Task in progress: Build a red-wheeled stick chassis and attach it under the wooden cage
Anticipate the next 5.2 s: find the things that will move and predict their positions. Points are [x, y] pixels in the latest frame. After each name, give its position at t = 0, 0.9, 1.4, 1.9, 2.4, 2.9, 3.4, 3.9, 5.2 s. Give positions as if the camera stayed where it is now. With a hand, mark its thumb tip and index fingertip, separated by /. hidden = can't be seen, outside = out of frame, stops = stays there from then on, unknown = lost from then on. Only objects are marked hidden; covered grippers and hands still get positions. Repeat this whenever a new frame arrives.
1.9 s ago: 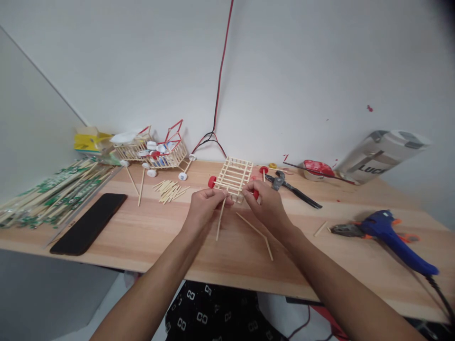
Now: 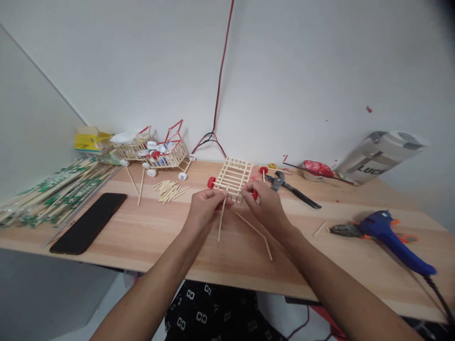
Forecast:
stick axle with two red wheels: [233, 189] [233, 188] [233, 189] [232, 189] [232, 188] [232, 189] [232, 189] [232, 190] [224, 213]
bent wooden stick: [222, 215] [221, 215] [222, 216] [222, 216] [222, 215] [221, 216] [219, 215] [220, 216] [208, 242]
left hand: [228, 193]/[230, 200] [229, 193]/[230, 199] [229, 193]/[230, 199] [229, 194]/[230, 200] [229, 193]/[229, 198] [227, 191]/[229, 198] [229, 192]/[228, 200] [228, 192]/[229, 201] [221, 218]/[219, 224]
right hand: [245, 192]/[244, 196] [244, 192]/[244, 196] [244, 192]/[244, 196] [244, 192]/[244, 196] [244, 192]/[244, 196] [245, 192]/[244, 196] [245, 193]/[244, 196] [244, 193]/[244, 197] [237, 217]/[237, 223]

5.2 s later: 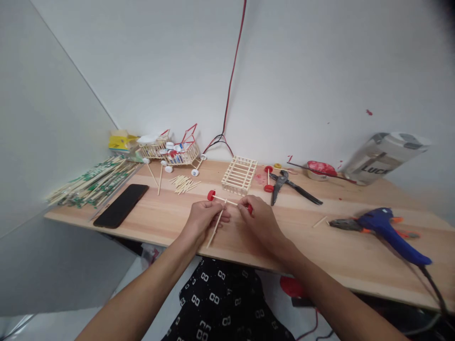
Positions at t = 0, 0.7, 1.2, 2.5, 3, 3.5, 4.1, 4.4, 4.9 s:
stick axle with two red wheels: [230, 202] [236, 193] [237, 197] [241, 196] [241, 196] [241, 199] stops
bent wooden stick: [217, 224] [225, 215] [226, 217] [231, 216] [231, 215] [230, 217] stops
left hand: [228, 204]/[226, 210] [234, 194]/[233, 200] [234, 198]/[235, 204] [240, 197]/[239, 203] [238, 197]/[239, 204] [227, 208]/[234, 203] [232, 209]/[239, 204] [232, 210]/[239, 207] [234, 209]/[240, 210]
right hand: [242, 205]/[242, 210] [248, 196]/[246, 200] [247, 201]/[246, 204] [252, 197]/[250, 202] [252, 198]/[251, 202] [251, 200]/[250, 204] stops

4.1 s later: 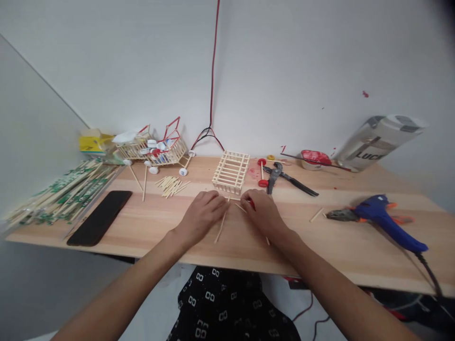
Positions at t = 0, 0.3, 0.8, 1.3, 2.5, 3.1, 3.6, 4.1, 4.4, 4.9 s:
right hand: [243, 200]/[242, 204] [243, 200]/[243, 204] [243, 200]/[243, 205] [243, 201]/[242, 204] [244, 200]/[243, 205] [246, 198]/[242, 200] [244, 204]/[238, 203] [245, 205]/[238, 206] [246, 206]/[238, 204] [262, 188]/[254, 183]

